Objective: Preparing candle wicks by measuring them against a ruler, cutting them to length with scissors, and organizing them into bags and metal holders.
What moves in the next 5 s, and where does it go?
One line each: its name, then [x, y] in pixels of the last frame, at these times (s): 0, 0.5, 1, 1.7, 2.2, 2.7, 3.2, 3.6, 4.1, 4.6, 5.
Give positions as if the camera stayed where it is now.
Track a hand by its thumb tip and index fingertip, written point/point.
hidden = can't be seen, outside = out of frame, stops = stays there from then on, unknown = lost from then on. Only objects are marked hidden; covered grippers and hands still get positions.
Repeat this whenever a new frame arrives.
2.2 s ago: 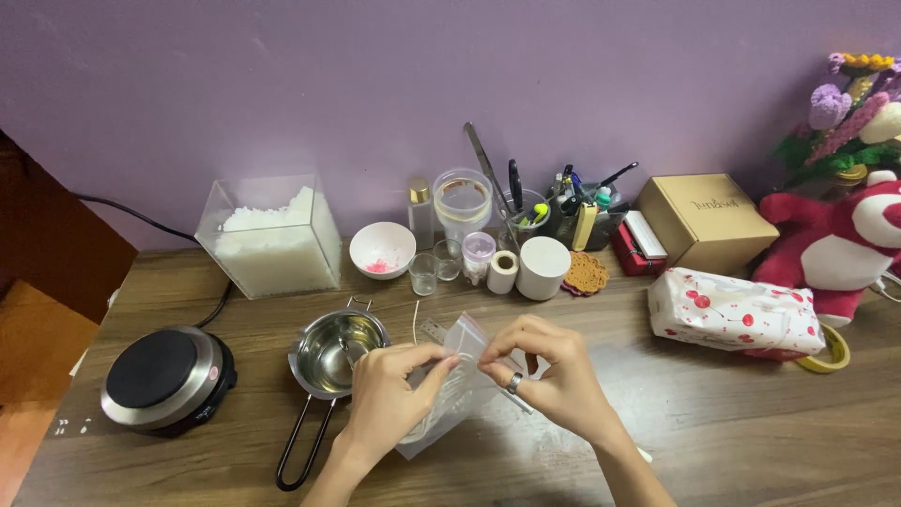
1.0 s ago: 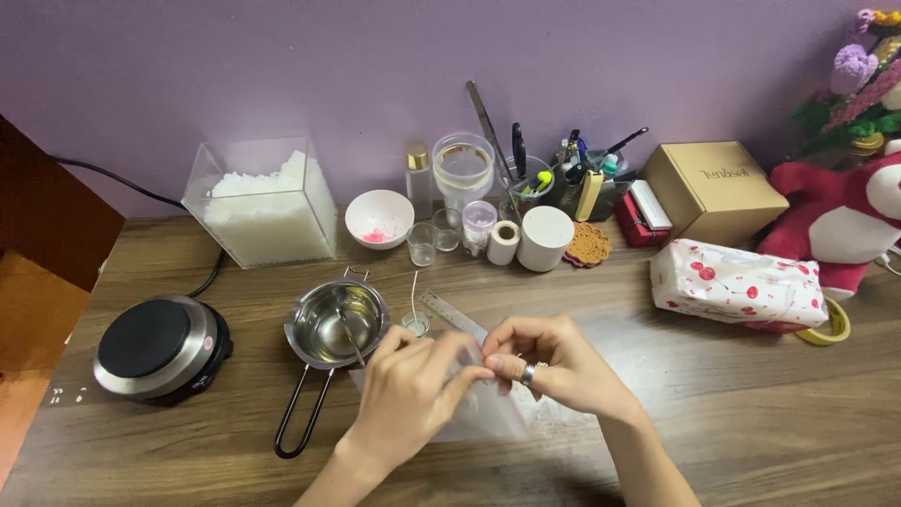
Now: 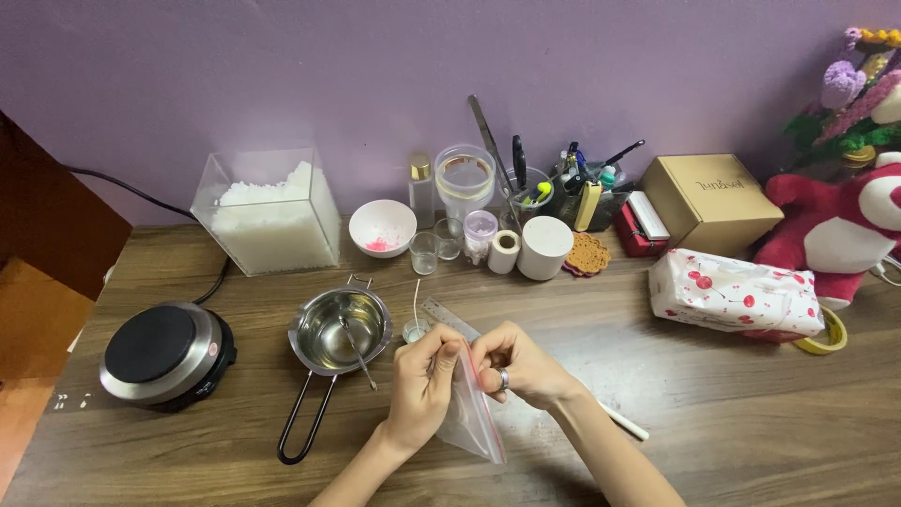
clear zip bag: [470, 411] [496, 393] [487, 357] [471, 340] [477, 335] [471, 315] [486, 323] [501, 335] [479, 304] [465, 380] [473, 406]
white wick string bundle: hidden hidden hidden hidden hidden hidden hidden [492, 340] [468, 307] [465, 372] [476, 395]
left hand: [458, 343]/[465, 365] [473, 344]/[445, 352] [488, 343]/[478, 368] [475, 321]/[474, 353] [481, 325]/[485, 354] [453, 312]/[438, 343] [487, 346]/[474, 277] [479, 354]/[497, 300] [475, 342]/[457, 268] [489, 350]/[465, 355] [485, 357]/[503, 326]
right hand: [479, 382]/[477, 385] [503, 353]/[513, 362] [480, 331]/[486, 345] [466, 323]/[475, 325] [474, 317]/[490, 340] [500, 320]/[515, 323] [507, 306]/[497, 302] [476, 338]/[481, 325] [524, 280]/[523, 281] [506, 300]/[498, 294] [498, 315]/[494, 307]

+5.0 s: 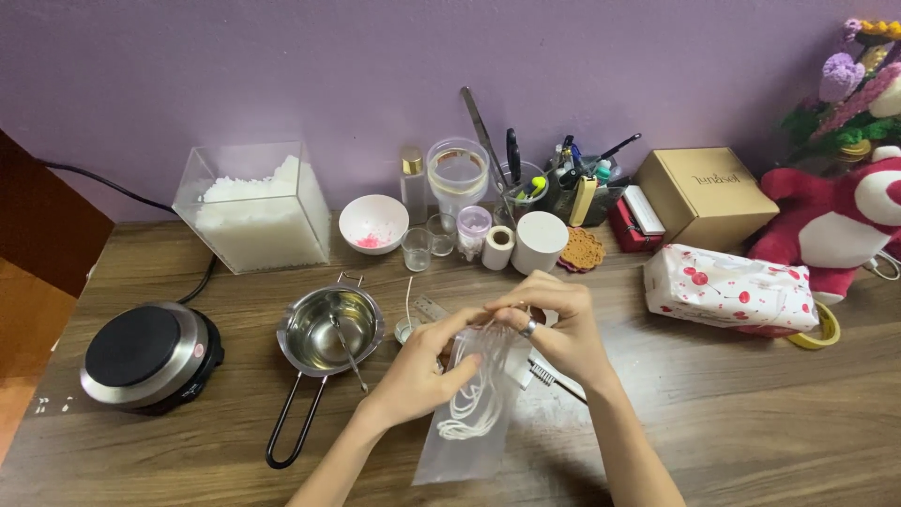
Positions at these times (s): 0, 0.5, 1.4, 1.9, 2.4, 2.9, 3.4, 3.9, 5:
clear zip bag: [469, 408] [441, 418] [413, 429] [427, 426] [425, 424] [427, 423] [425, 435] [437, 440] [436, 450]
white wick string bundle: [472, 397] [459, 397] [427, 387] [439, 395] [438, 399] [443, 400] [447, 414] [455, 423] [466, 430]
clear plastic ruler: [432, 310] [432, 310] [474, 333] [471, 328] [478, 326] [487, 323] [514, 281] [536, 263] [528, 264]
left hand: [481, 357]/[499, 326] [467, 369]/[488, 361] [450, 308]/[456, 318] [451, 312]/[463, 312] [457, 315]/[461, 324] [456, 329]/[469, 308] [470, 323]/[479, 326] [479, 337]/[492, 315] [501, 360]/[507, 355]
right hand: [495, 314]/[490, 307] [546, 261]/[535, 263] [474, 351]/[488, 336] [477, 349]/[491, 333] [482, 346]/[493, 329] [500, 332]/[498, 329] [514, 284]/[508, 269] [505, 294]/[501, 271] [506, 291]/[495, 269]

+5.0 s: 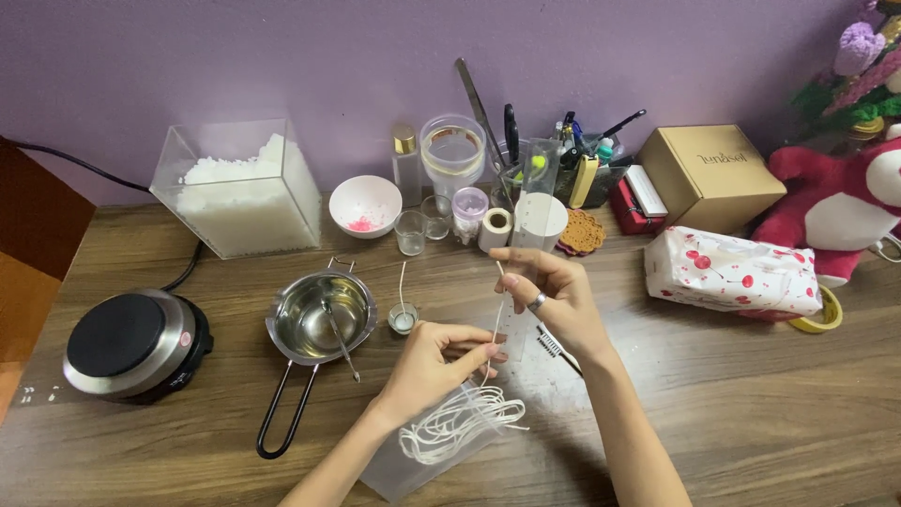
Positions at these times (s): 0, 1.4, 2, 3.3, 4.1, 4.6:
clear plastic ruler: [525, 251] [529, 255] [553, 254] [562, 251] [564, 259] [591, 239]
right hand: [502, 278]/[491, 254] [517, 269]/[498, 279] [536, 268]/[517, 270] [540, 262]/[518, 260] [547, 261]/[529, 263] [566, 248]/[554, 248]

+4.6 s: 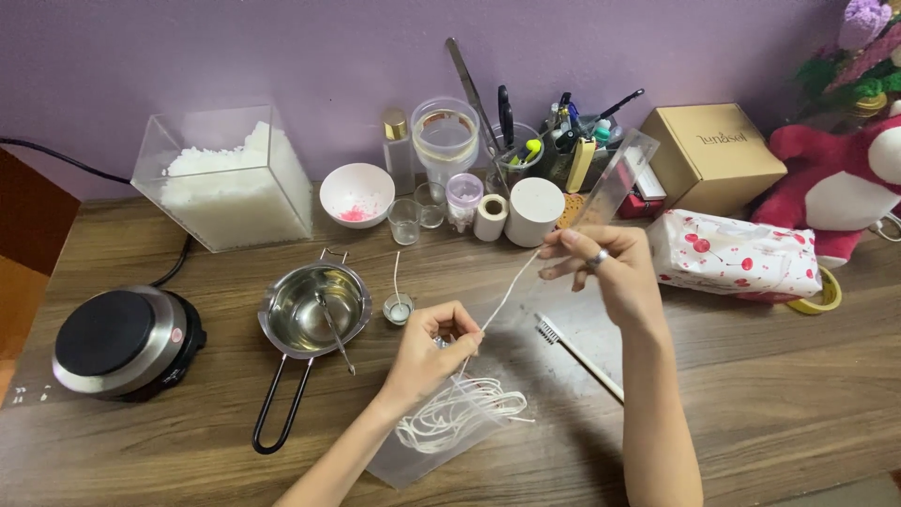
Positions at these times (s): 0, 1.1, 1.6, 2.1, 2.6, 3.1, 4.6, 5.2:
clear zip bag: [434, 434] [452, 404] [456, 401] [450, 411] [434, 401] [421, 413] [404, 409] [413, 410]
white wick string bundle: [458, 413] [462, 398] [467, 397] [460, 403] [449, 385] [444, 386] [437, 369] [439, 371]
clear plastic ruler: [588, 225] [505, 347] stops
black-handled scissors: [507, 127] [507, 127] [505, 120] [574, 53] [588, 254] [546, 328] [508, 279] [517, 292]
left hand: [485, 341]/[484, 338] [471, 331]/[468, 340] [470, 329]/[468, 339] [474, 322]/[473, 331] [459, 303]/[462, 305] [465, 305]/[470, 305] [437, 281]/[438, 280] [436, 284]/[436, 286]
right hand: [563, 235]/[550, 235] [519, 204]/[509, 202] [502, 101]/[505, 95] [611, 93]/[651, 26] [588, 306]/[560, 271] [544, 344]/[546, 339] [519, 279]/[501, 262] [513, 338]/[505, 292]

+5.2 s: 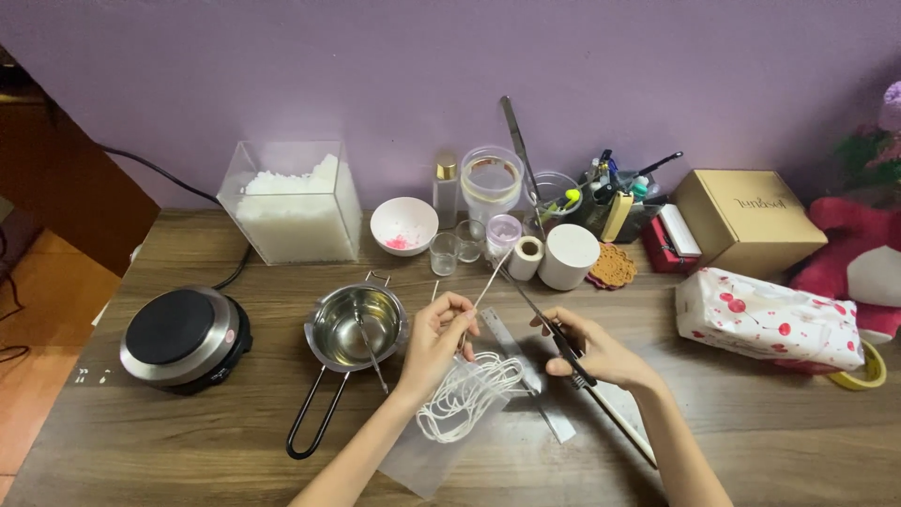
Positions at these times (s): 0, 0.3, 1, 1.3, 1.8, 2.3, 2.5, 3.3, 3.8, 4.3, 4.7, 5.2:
clear zip bag: [439, 430] [440, 433] [456, 430] [457, 429] [454, 429] [459, 427] [460, 430] [469, 425] [499, 409] [531, 410] [550, 470] [530, 405]
white wick string bundle: [467, 394] [469, 396] [470, 394] [472, 394] [468, 395] [472, 393] [473, 395] [482, 397] [502, 387] [540, 379] hidden hidden
black-handled scissors: [549, 327] [543, 340] [520, 336] [517, 334] [522, 339] [528, 341] [546, 330] [524, 330] stops
left hand: [472, 311]/[472, 313] [472, 313]/[474, 313] [489, 327]/[491, 319] [491, 327]/[494, 320] [489, 325]/[491, 323] [493, 326]/[492, 324] [493, 322]/[492, 322] [498, 328]/[496, 333] [505, 343]/[504, 345] [536, 385]/[547, 373] [542, 431]/[561, 435] [536, 376]/[534, 366]
right hand: [541, 371]/[536, 326] [552, 397]/[532, 348] [520, 405]/[511, 330] [516, 401]/[508, 328] [519, 382]/[514, 337] [522, 375]/[532, 352] [541, 368]/[552, 340] [548, 355]/[532, 324] [549, 368]/[539, 360] [554, 391]/[552, 372] [568, 453]/[576, 444] [546, 383]/[546, 372]

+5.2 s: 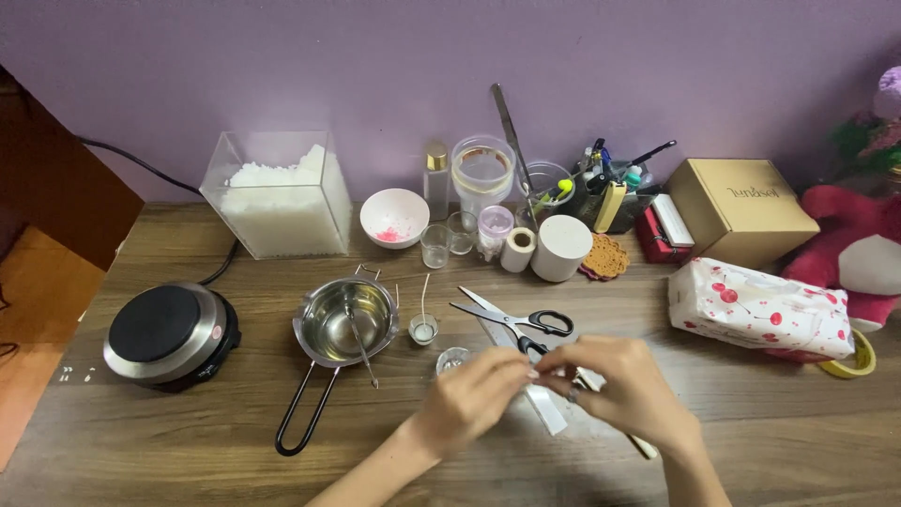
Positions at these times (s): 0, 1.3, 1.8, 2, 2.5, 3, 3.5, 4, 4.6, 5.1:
clear zip bag: [521, 401] [512, 368] [520, 362] [517, 369] [523, 379] [516, 372] [511, 358] [546, 367] [762, 174] [740, 184]
left hand: [526, 373]/[524, 362] [512, 359]/[514, 309] [512, 352]/[514, 346] [512, 351]/[513, 353] [521, 368]/[518, 378] [503, 352]/[517, 343] [489, 345]/[515, 332] [515, 362]/[522, 368] [482, 364]/[495, 324] [492, 378]/[507, 351]
right hand: [537, 379]/[537, 368] [517, 365]/[518, 354] [537, 345]/[540, 338] [532, 349]/[543, 347] [527, 365]/[535, 368] [546, 353]/[553, 351] [526, 362]/[540, 333] [527, 375]/[532, 350] [777, 199]/[781, 166] [737, 228]/[733, 212]

